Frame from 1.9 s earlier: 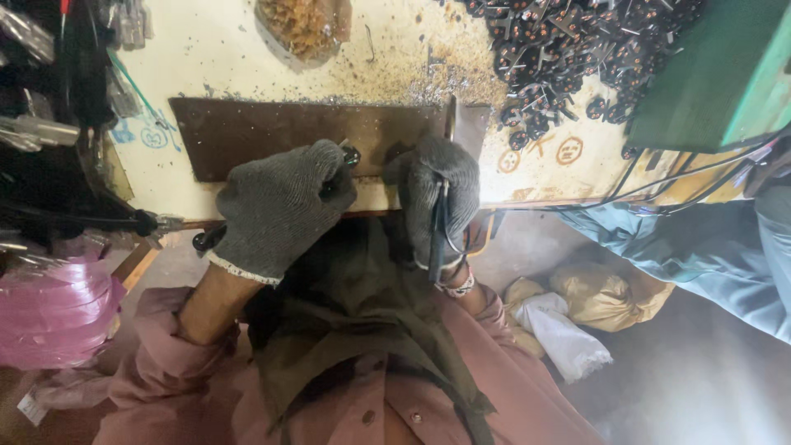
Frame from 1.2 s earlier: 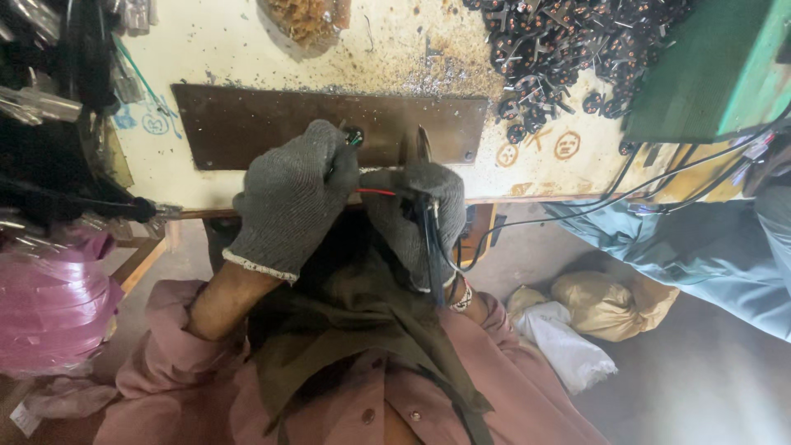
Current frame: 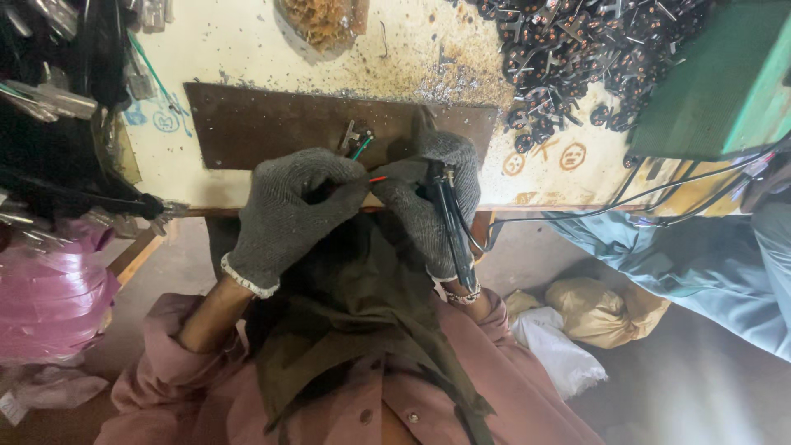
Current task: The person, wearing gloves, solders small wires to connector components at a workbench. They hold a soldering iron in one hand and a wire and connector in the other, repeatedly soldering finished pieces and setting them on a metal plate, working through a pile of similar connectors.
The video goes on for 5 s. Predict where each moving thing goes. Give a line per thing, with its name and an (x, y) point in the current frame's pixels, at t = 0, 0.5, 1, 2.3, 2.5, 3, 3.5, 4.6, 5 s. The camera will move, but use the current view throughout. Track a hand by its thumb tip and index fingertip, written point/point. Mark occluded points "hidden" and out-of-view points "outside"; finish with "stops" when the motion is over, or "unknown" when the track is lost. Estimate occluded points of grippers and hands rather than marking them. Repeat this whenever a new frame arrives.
soldering iron with blue handle: (445, 200) (449, 196) (414, 206) (431, 230) (425, 224) (418, 235) (422, 224) (417, 232) (438, 217)
black cable with colored wires: (366, 178) (281, 18) (357, 183) (356, 156) (357, 156) (355, 162) (357, 156) stops
round black connector with metal tab: (362, 137) (361, 148) (360, 159) (364, 153) stops
left hand: (361, 186)/(357, 171) (282, 12)/(287, 17) (335, 196)/(337, 180) (348, 151)/(344, 154) (348, 162)/(340, 162) (361, 172)/(351, 167) (354, 156)/(346, 157) (352, 178)/(350, 162) (356, 170)/(354, 156)
right hand: (389, 186)/(394, 166) (398, 167)/(400, 150) (372, 178)/(385, 160) (396, 198)/(403, 179) (394, 213)/(404, 195) (384, 223)/(396, 203) (413, 206)/(404, 188) (382, 222)/(393, 201) (417, 204)/(422, 183)

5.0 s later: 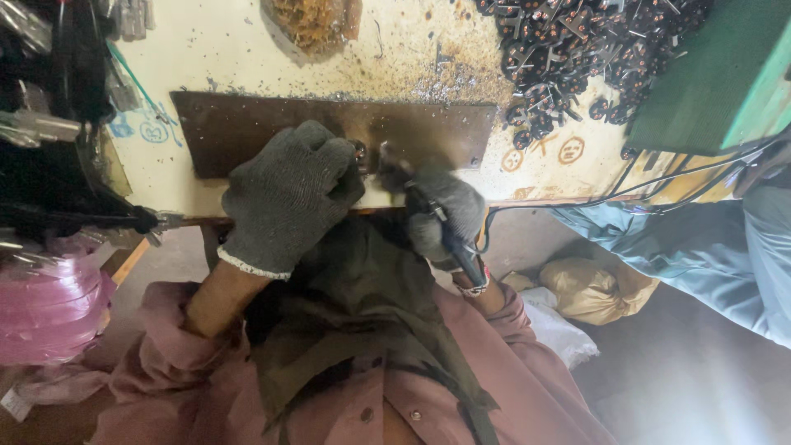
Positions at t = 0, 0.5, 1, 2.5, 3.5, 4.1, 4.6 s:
soldering iron with blue handle: (436, 215) (518, 208) (441, 175) (459, 203) (467, 197) (440, 213) (425, 204)
black cable with colored wires: (355, 153) (314, 147) (317, 144) (313, 202) hidden hidden hidden
round black connector with metal tab: (358, 151) (321, 145) (323, 143) (361, 172) hidden hidden hidden
left hand: (351, 170)/(349, 156) (312, 154)/(307, 161) (304, 149)/(308, 156) (296, 211)/(304, 175) outside (340, 235)/(338, 216) (338, 217)/(335, 200)
right hand: (415, 202)/(419, 181) (489, 152)/(507, 145) (414, 151)/(423, 131) (429, 165)/(420, 179) (440, 155)/(436, 158) (391, 184)/(404, 182) (367, 209)/(370, 194)

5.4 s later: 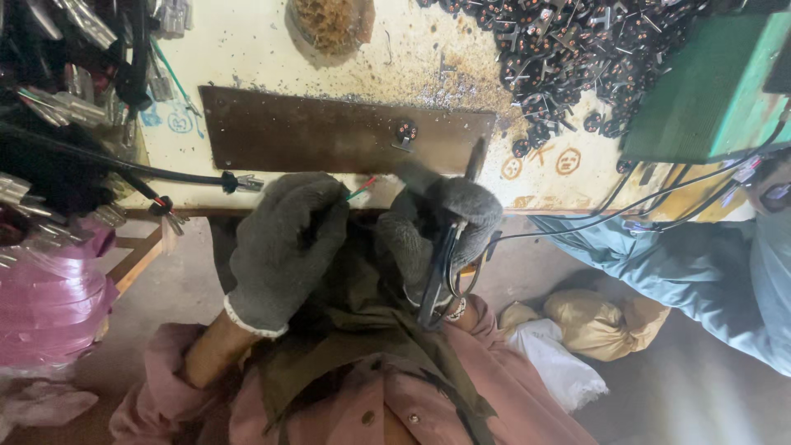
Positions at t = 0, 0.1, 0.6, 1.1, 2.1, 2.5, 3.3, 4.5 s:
soldering iron with blue handle: (454, 235) (441, 214) (437, 220) (462, 208) (441, 224) (422, 230) (422, 224) (429, 210)
black cable with colored wires: (349, 198) (351, 201) (359, 210) (366, 173) (353, 162) (355, 163) (358, 157) (358, 155)
round black connector with metal tab: (405, 130) (405, 130) (405, 130) (405, 130) (360, 155) (361, 156) (361, 151) (360, 149)
left hand: (343, 215)/(339, 192) (341, 212)/(333, 195) (343, 221)/(347, 201) (361, 176)/(348, 169) (342, 178)/(338, 173) (354, 182)/(334, 178) (354, 170)/(347, 163) (354, 165)/(345, 163)
right hand: (397, 222)/(413, 188) (389, 217)/(424, 177) (375, 225)/(395, 188) (410, 185)/(453, 160) (428, 223)/(415, 199) (395, 225)/(404, 202) (409, 210)/(405, 187) (404, 202)/(403, 173)

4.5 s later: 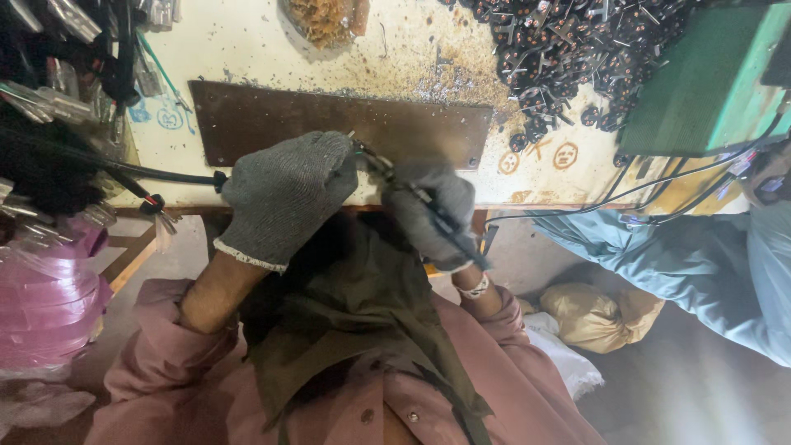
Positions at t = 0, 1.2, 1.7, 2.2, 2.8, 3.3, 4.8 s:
soldering iron with blue handle: (426, 205) (411, 235) (438, 203) (437, 203) (449, 193) (407, 200) (418, 223)
black cable with colored wires: (353, 151) (353, 174) (352, 179) (351, 180) (284, 4) (350, 189) (354, 155)
round black connector with metal tab: (356, 145) (357, 143) (345, 135) (340, 129) (348, 144) (354, 156) (361, 153)
left hand: (350, 161)/(340, 158) (358, 148)/(339, 155) (351, 188)/(344, 180) (344, 193)/(340, 183) (256, 49)/(255, 24) (351, 206)/(346, 195) (342, 153)/(339, 156)
right hand: (401, 197)/(399, 169) (370, 205)/(377, 188) (380, 184)/(387, 167) (382, 202)/(412, 158) (402, 166)/(415, 156) (378, 174)/(384, 152) (389, 219)/(400, 193)

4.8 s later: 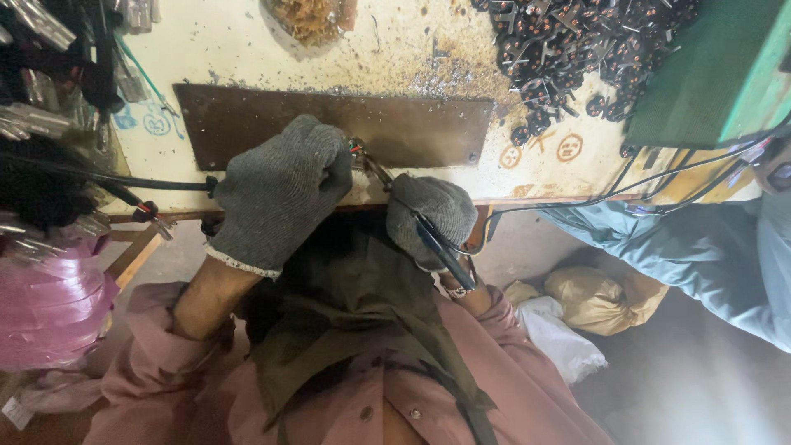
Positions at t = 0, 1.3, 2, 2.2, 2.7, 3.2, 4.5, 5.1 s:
soldering iron with blue handle: (418, 219) (417, 219) (463, 180) (635, 130) (597, 61) (584, 161) (456, 208) (467, 207)
black cable with colored wires: (350, 152) (353, 151) (323, 144) (324, 143) (326, 140) (327, 140) (354, 151) (361, 199)
round black connector with metal tab: (357, 148) (356, 147) (329, 142) (330, 141) (332, 140) (332, 139) (359, 149) (413, 204)
pile of black connectors: (575, 49) (575, 49) (575, 49) (575, 49) (527, 54) stops
left hand: (338, 150)/(334, 153) (350, 168)/(341, 161) (321, 144)/(317, 154) (318, 149)/(318, 157) (321, 140)/(316, 153) (317, 144)/(319, 150) (344, 160)/(337, 164) (344, 211)/(351, 161)
right hand: (388, 215)/(399, 189) (388, 184)/(393, 180) (425, 173)/(445, 149) (618, 83)/(657, 70) (571, 24)/(609, 7) (554, 89)/(610, 81) (430, 165)/(429, 147) (446, 167)/(431, 180)

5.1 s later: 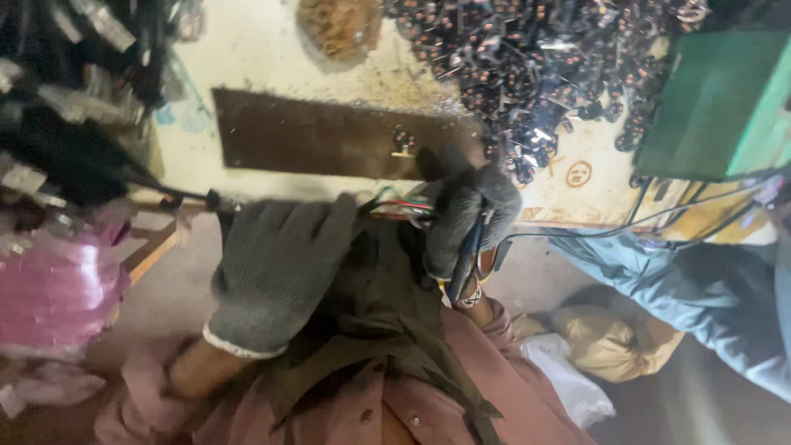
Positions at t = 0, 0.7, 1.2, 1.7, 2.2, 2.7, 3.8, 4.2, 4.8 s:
soldering iron with blue handle: (476, 226) (462, 204) (453, 231) (465, 237) (431, 224) (438, 253) (456, 217) (457, 205) (419, 200)
black cable with colored wires: (117, 174) (73, 185) (332, 199) (333, 204) (343, 205) (343, 213) (370, 208) (309, 98) (347, 165)
round black connector with metal tab: (403, 141) (403, 141) (403, 141) (403, 141) (403, 141) (403, 141) (403, 141) (403, 141) (374, 154)
left hand: (357, 217)/(367, 171) (151, 183)/outside (300, 241)/(297, 205) (330, 212)/(327, 200) (339, 217)/(339, 204) (341, 224)/(335, 201) (365, 221)/(367, 203) (330, 99)/(322, 105) (340, 170)/(329, 158)
right hand: (457, 187)/(443, 198) (434, 175)/(426, 192) (425, 199)/(438, 186) (436, 198)/(417, 192) (368, 211)/(375, 189) (370, 228)/(375, 217) (397, 211)/(409, 192) (405, 160)/(434, 154) (371, 173)/(398, 154)

